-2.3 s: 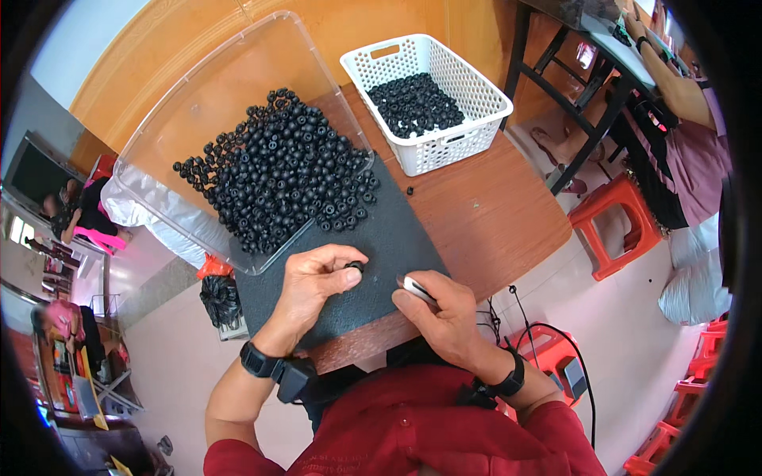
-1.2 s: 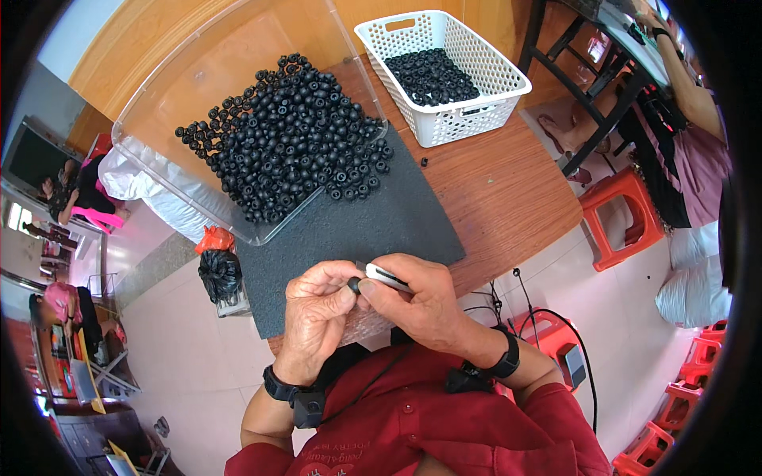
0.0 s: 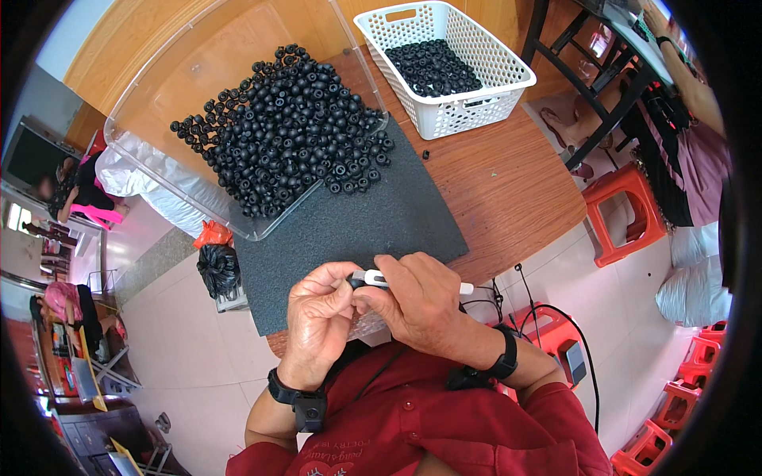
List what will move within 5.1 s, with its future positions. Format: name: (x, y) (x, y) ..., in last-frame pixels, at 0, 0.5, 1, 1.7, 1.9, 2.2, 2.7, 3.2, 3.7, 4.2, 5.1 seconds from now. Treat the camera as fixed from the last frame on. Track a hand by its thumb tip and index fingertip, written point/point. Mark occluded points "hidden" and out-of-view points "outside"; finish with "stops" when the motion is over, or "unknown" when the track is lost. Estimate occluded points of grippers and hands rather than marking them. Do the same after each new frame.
white utility knife: (383, 280) (380, 280) (393, 270) (392, 269) (395, 265) (406, 261) (404, 264) (400, 267) (401, 270) (399, 270) (388, 268)
small black plastic bead: (335, 187) (335, 187) (335, 187) (335, 187) (335, 187) (335, 187) (326, 205) (333, 209) (336, 213) (340, 224) (354, 278)
left hand: (344, 281)/(356, 268) (344, 287)/(353, 272) (347, 278)/(356, 264) (354, 275)/(363, 260) (341, 250)/(359, 253) (318, 198)/(325, 207) (330, 207)/(325, 201) (347, 213)/(332, 206) (335, 222)/(335, 206) (343, 236)/(338, 218) (363, 294)/(359, 263)
right hand: (362, 293)/(381, 264) (361, 291)/(384, 269) (369, 282)/(381, 276) (374, 277)/(378, 274) (376, 271)/(386, 270) (387, 268)/(398, 267) (386, 272)/(395, 270) (382, 275)/(388, 268) (382, 277)/(387, 270) (382, 278)/(387, 272) (367, 278)/(372, 277)

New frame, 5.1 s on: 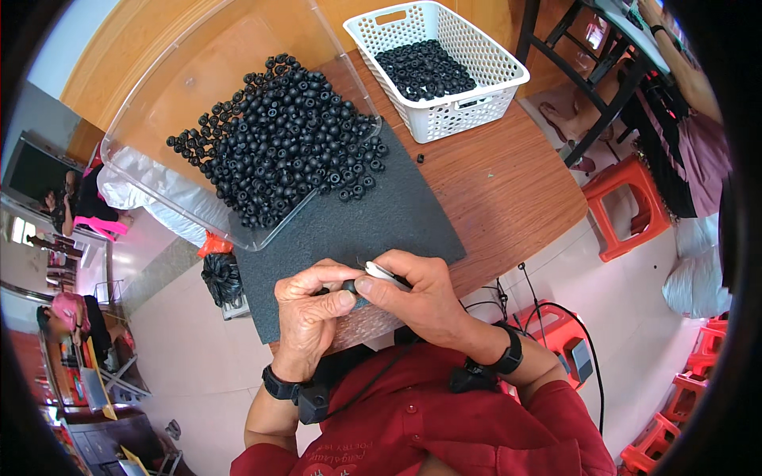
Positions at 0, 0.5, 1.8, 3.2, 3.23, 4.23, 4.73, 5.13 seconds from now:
white utility knife: (383, 275) (371, 275) (377, 283) (402, 267) (404, 264) (406, 261) (409, 263) (394, 259)
small black plastic bead: (349, 287) (343, 282) (354, 286) (340, 257) (335, 255) hidden hidden hidden
small black plastic bead: (345, 195) (345, 195) (345, 195) (345, 195) (345, 195) hidden hidden (367, 256)
left hand: (359, 302)/(354, 271) (332, 283)/(347, 269) (341, 283)/(354, 273) (326, 249)/(350, 258) (322, 241)/(344, 253) (345, 208)/(334, 210) (354, 223)/(347, 232) (355, 239)/(371, 244)
right hand: (363, 286)/(368, 285) (363, 284)/(372, 278) (359, 294)/(383, 282) (383, 273)/(386, 266) (385, 271)/(388, 264) (388, 266)/(394, 261) (390, 267)/(399, 264) (377, 264)/(381, 259)

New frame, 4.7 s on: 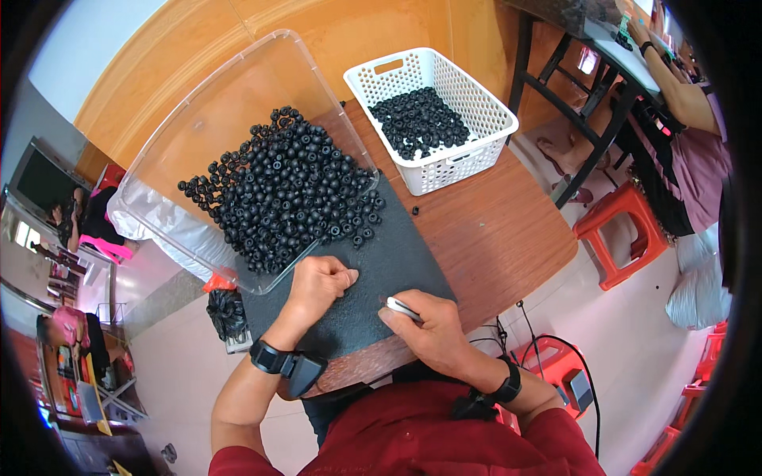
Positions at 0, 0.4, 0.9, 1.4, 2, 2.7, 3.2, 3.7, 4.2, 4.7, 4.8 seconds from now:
white utility knife: (402, 309) (388, 306) (384, 307) (376, 307) (371, 317) (370, 317) (371, 318) (368, 328) (383, 309) (413, 307) (418, 306)
small black plastic bead: hidden (363, 303) (354, 312) (345, 317) (349, 320) (346, 321) (349, 322) (351, 321) (354, 317) (370, 232) (384, 169)
left hand: (353, 271)/(346, 279) (353, 288)/(367, 292) (340, 306)/(358, 303) (332, 312)/(353, 311) (333, 314)/(350, 310) (330, 314)/(345, 311) (334, 314)/(349, 312) (338, 316)/(353, 318) (338, 310)/(357, 310) (359, 219)/(373, 228) (381, 156)/(386, 165)
right hand: (384, 314)/(393, 311) (372, 311)/(376, 306) (366, 313)/(375, 307) (363, 317)/(371, 311) (355, 327)/(368, 316) (353, 330)/(371, 317) (355, 328)/(374, 314) (360, 332)/(378, 325) (365, 317)/(375, 312) (398, 313)/(400, 306) (404, 312)/(406, 305)

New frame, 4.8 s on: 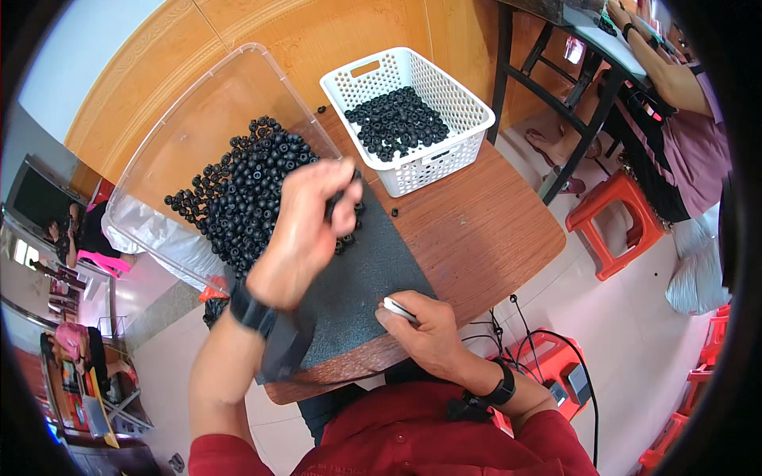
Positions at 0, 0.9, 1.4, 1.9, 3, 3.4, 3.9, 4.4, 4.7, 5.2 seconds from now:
white utility knife: (399, 309) (402, 312) (399, 316) (396, 315) (348, 320) (346, 324) (345, 327) (345, 329) (343, 336) (351, 326)
left hand: (351, 163)/(358, 170) (338, 263)/(339, 245) (346, 253)/(343, 244) (340, 281)/(340, 269) (320, 329)/(323, 310) (318, 330)/(319, 315) (317, 332)/(320, 319) stops
right hand: (384, 315)/(386, 309) (388, 316)/(392, 310) (383, 321)/(385, 315) (381, 321)/(385, 315) (334, 330)/(354, 327) (328, 338)/(353, 329) (326, 340)/(349, 329) (327, 341)/(348, 330) (327, 346)/(347, 335) (331, 334)/(340, 336)

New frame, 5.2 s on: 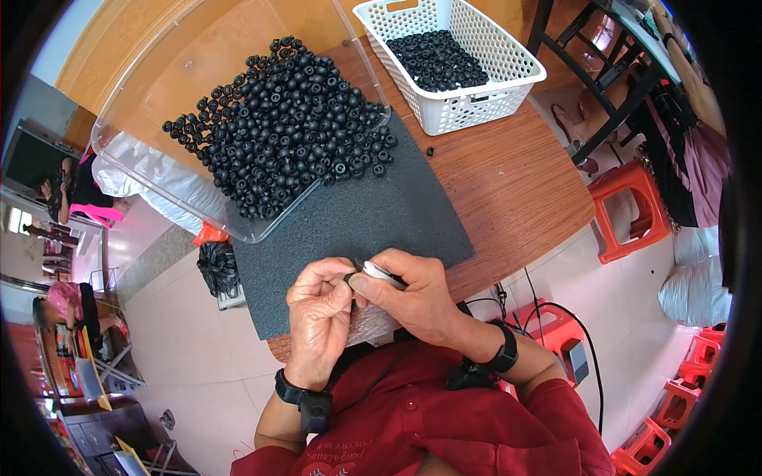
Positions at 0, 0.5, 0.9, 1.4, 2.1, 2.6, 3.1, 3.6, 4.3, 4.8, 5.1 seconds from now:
white utility knife: (381, 274) (385, 273) (378, 270) (374, 276) (395, 270) (397, 268) (391, 260) (375, 261) (373, 272) (362, 294) (380, 268)
small black plastic bead: (350, 278) (354, 282) (347, 279) (349, 280) (314, 221) hidden hidden hidden hidden hidden hidden
small black plastic bead: hidden hidden hidden hidden hidden hidden (346, 242) (344, 267) (350, 274) stops
left hand: (344, 286)/(343, 268) (344, 284)/(347, 264) (332, 278)/(344, 262) (336, 279)/(347, 264) (316, 191)/(322, 203) (342, 187)/(337, 172) (336, 237)/(354, 232) (326, 257)/(348, 256) (331, 260)/(351, 261) stops
right hand: (358, 282)/(366, 285) (366, 279)/(367, 283) (359, 286)/(374, 278) (354, 290)/(383, 283) (378, 281)/(397, 276) (377, 282)/(397, 274) (372, 269)/(391, 267) (363, 272)/(377, 258) (356, 285)/(375, 258) (347, 300)/(372, 291) (356, 282)/(375, 275)

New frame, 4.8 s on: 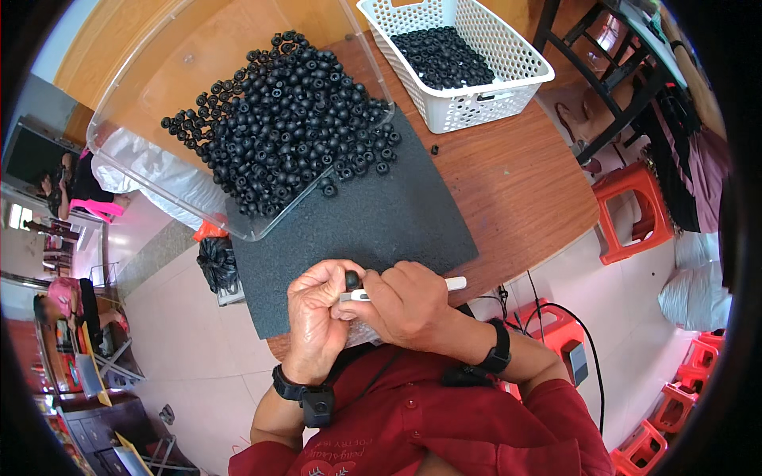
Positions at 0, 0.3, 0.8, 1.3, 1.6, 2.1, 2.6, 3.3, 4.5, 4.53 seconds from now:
white utility knife: (364, 295) (382, 269) (383, 271) (401, 265) (400, 265) (395, 272) (410, 251) (375, 265) (371, 278) (370, 278)
small black plastic bead: (330, 190) (330, 190) (330, 190) (323, 194) (315, 202) (330, 204) (351, 235) (348, 267) stops
left hand: (335, 262)/(353, 267) (331, 264)/(350, 265) (324, 244)/(346, 257) (327, 200)/(323, 193) (328, 202)/(325, 193) (336, 211)/(329, 197) (342, 233)/(358, 228) (331, 259)/(353, 256) (330, 264)/(356, 266) (329, 265)/(357, 267)
right hand: (348, 301)/(374, 292) (358, 283)/(377, 277) (366, 275)/(378, 271) (382, 273)/(396, 266) (382, 273)/(393, 267) (377, 277)/(387, 269) (389, 257)/(399, 251) (353, 281)/(375, 260) (355, 287)/(378, 275) (355, 287)/(377, 275)

